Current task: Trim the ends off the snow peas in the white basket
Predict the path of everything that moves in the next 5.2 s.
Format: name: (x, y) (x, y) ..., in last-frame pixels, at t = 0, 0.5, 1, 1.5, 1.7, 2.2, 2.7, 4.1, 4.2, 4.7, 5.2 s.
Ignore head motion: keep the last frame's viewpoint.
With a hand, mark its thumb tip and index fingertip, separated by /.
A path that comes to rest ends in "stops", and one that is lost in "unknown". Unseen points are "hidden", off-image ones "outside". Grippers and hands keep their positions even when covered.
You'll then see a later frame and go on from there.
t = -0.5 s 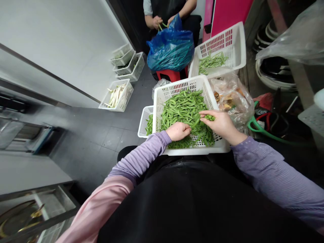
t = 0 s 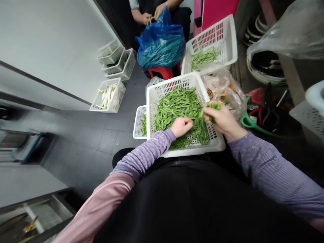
handful of green snow peas: (214, 109) (222, 109) (195, 124) (196, 126) (202, 118) (196, 132) (224, 107) (200, 118) (204, 115) (190, 131) (229, 100)
left hand: (190, 126)/(190, 131) (203, 137)/(201, 141) (185, 127)/(185, 130) (184, 133)/(184, 137) (176, 146)/(177, 147) (188, 133)/(183, 136) (188, 143)/(189, 139) (178, 143)/(179, 144) (176, 145)/(179, 139) (181, 135)/(178, 139) (185, 140)/(190, 138)
right hand: (203, 107)/(208, 108) (208, 105)/(210, 106) (189, 127)/(189, 124) (190, 128)/(188, 126) (192, 122)/(193, 117) (193, 131)/(190, 131) (219, 93)/(219, 100) (190, 122)/(191, 118) (192, 119)/(195, 114) (189, 133)/(186, 132) (221, 91)/(224, 95)

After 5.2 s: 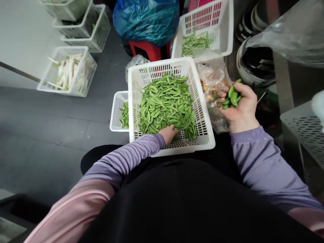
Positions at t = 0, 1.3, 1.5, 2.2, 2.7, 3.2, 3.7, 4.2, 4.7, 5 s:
handful of green snow peas: (232, 97) (178, 138) (177, 138) (175, 137) (174, 130) (186, 131) (183, 132) (181, 134) (168, 141) (204, 121)
left hand: (173, 135)/(177, 133) (171, 133)/(173, 130) (166, 130)/(169, 124) (169, 131)/(165, 128) (164, 129)/(162, 133) (164, 135)/(163, 137) (166, 136)/(169, 136) (162, 137)/(164, 140) (162, 135)/(161, 138) (167, 136)/(165, 140)
right hand: (226, 85)/(228, 90) (168, 134)/(172, 131) unknown

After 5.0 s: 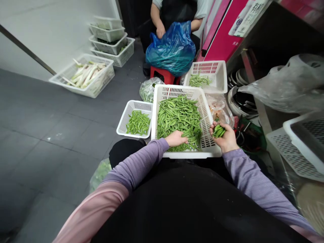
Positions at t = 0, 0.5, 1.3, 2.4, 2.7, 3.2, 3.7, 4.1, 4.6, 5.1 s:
handful of green snow peas: (219, 131) (210, 129) (213, 133) (219, 132) (197, 138) (196, 137) (214, 135) (215, 137) (207, 135) (203, 132)
left hand: (188, 140)/(186, 143) (188, 138)/(185, 139) (186, 140)/(186, 136) (186, 140)/(185, 135) (190, 139)/(192, 128) (189, 136)/(186, 140) (186, 135)/(184, 139) (192, 143)/(190, 147) (186, 139)/(185, 144) (182, 142)/(183, 134)
right hand: (215, 123)/(217, 124) (200, 130)/(201, 128) (204, 131)/(205, 130) (214, 123)/(215, 123) (188, 136)/(189, 133) (191, 137)/(189, 136) (205, 131)/(208, 130) (205, 133)/(203, 133) (204, 126)/(206, 129) (194, 134)/(194, 132)

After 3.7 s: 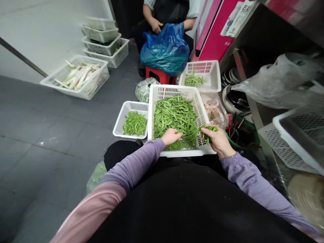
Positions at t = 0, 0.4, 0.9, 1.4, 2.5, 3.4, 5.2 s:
handful of green snow peas: (210, 132) (210, 134) (203, 133) (199, 130) (203, 134) (201, 120) hidden
left hand: (183, 133)/(181, 138) (188, 141)/(187, 145) (183, 137)/(182, 142) (179, 140)/(180, 133) (182, 133)/(186, 134) unknown
right hand: (200, 129)/(203, 127) (200, 130)/(199, 130) (200, 124)/(202, 126) (191, 131)/(190, 130) (196, 132)/(197, 129) (195, 114)/(195, 113) (184, 139)/(188, 140)

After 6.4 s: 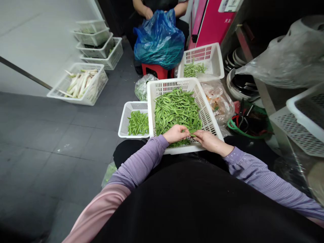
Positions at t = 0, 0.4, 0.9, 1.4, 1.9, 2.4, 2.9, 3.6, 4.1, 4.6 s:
small bunch of green snow peas: (192, 136) (204, 127) (206, 122) (208, 118) (188, 133) (194, 135) (190, 139) (192, 132) (195, 131) (196, 131)
left hand: (189, 134)/(189, 137) (179, 137)/(181, 137) (188, 136)/(187, 139) (182, 138)/(182, 140) (185, 122)/(192, 125) (188, 135)/(187, 138) (185, 140)/(184, 143) (186, 132)/(186, 138) (179, 141)/(179, 139) (184, 137)/(185, 140)
right hand: (193, 138)/(191, 140) (200, 128)/(196, 127) (194, 133)/(189, 129) (210, 110)/(214, 114) (180, 134)/(184, 136) (188, 128)/(192, 132) (186, 138)/(188, 138) (185, 137)/(188, 139) (190, 142)/(190, 141) (189, 134)/(194, 134)

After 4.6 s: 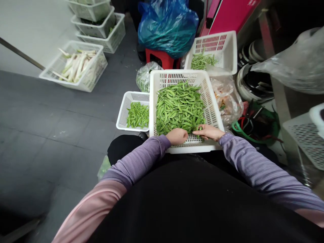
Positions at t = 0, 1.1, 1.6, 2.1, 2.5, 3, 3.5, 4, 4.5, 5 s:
small bunch of green snow peas: (200, 132) (209, 142) (203, 142) (214, 126) (210, 128) (205, 130) (199, 136) (204, 141) (203, 143) (191, 143)
left hand: (187, 136)/(187, 139) (184, 133)/(191, 124) (191, 142)/(189, 141) (186, 140)/(184, 142) (184, 140)/(182, 141) (195, 138)/(192, 141) (191, 141)/(188, 143) (190, 139)/(190, 137) (190, 142)/(188, 144) (187, 138)/(187, 140)
right hand: (192, 133)/(197, 134) (202, 141)/(199, 140) (193, 141)/(196, 144) (212, 114)/(210, 118) (194, 130)/(194, 130) (196, 130)/(201, 130) (190, 136)/(194, 135) (199, 142)/(194, 138) (198, 142)/(192, 141) (190, 144)/(184, 134)

